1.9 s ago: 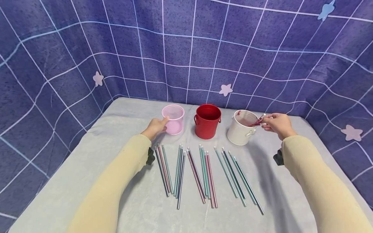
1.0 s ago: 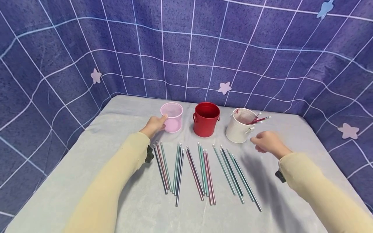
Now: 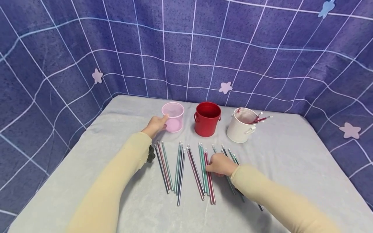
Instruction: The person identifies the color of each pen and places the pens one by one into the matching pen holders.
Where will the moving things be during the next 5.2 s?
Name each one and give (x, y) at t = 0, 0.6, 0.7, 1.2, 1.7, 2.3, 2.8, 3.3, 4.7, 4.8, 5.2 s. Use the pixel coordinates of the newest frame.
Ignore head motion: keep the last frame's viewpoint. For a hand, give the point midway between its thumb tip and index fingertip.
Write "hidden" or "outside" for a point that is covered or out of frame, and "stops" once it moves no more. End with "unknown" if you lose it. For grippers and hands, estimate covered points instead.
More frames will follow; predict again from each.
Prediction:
red pencil with eraser: (210, 176) (209, 174) (209, 174) (210, 174) (209, 174) (215, 162) (220, 149) (225, 116) (267, 105) (265, 107) (265, 108)
right hand: (206, 170) (204, 169) (204, 169) (205, 169) (204, 169) (210, 158) (215, 145) (220, 116) (262, 105) stops

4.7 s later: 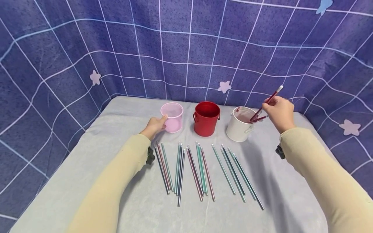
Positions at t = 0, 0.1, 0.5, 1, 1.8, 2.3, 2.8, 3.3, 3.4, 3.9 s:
red pencil with eraser: (266, 104) (264, 106) (264, 107) (266, 109) (256, 118) stops
right hand: (261, 103) (259, 105) (261, 104) (265, 107) (260, 113) (257, 122) (248, 132) (221, 151) (216, 156) (205, 169)

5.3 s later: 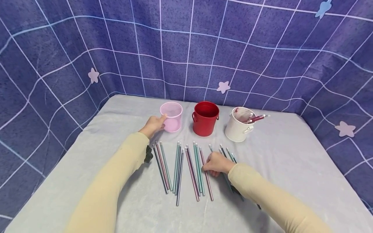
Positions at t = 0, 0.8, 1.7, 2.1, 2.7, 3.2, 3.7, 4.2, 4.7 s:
red pencil with eraser: (206, 173) (213, 158) (226, 128) (233, 114) (255, 100) (259, 101) (252, 105) (248, 106) (244, 109)
right hand: (201, 170) (207, 156) (222, 127) (229, 115) (250, 102) (255, 102) (248, 107) (243, 110) (239, 115)

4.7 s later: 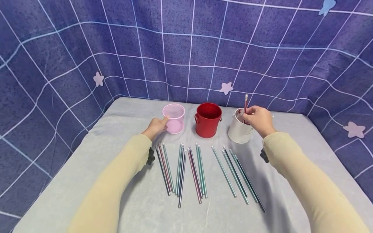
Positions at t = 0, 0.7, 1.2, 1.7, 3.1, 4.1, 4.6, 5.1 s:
red pencil with eraser: (245, 109) (246, 113) (235, 109) stops
red pencil with eraser: (195, 175) (195, 175) (195, 175) (195, 175) (195, 176) (198, 176) (199, 176) (196, 161)
right hand: (241, 116) (242, 119) (246, 111) (219, 117) (191, 174) (193, 174) (195, 174) (193, 162)

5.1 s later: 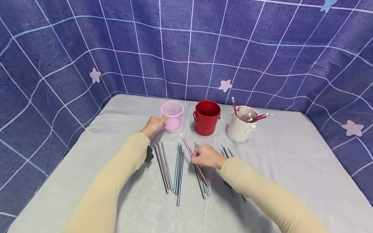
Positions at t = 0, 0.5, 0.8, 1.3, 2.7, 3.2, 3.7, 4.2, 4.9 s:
red pencil with eraser: (195, 160) (212, 136) (225, 125) (247, 109) (252, 101) (248, 104) (250, 107) (255, 111) hidden
right hand: (192, 161) (208, 137) (221, 126) (243, 111) (247, 102) (244, 105) (246, 110) (248, 112) (236, 103)

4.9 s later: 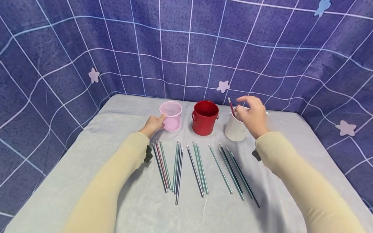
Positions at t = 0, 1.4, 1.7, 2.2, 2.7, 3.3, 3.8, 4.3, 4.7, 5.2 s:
red pencil with eraser: (163, 164) (163, 164) (162, 165) (170, 164) (189, 139) (236, 85) (273, 81) (271, 101) (258, 109) (256, 116)
right hand: (234, 104) (161, 172) (163, 175) (171, 171) (191, 152) (228, 105) (258, 97) (256, 106) (254, 108) (265, 101)

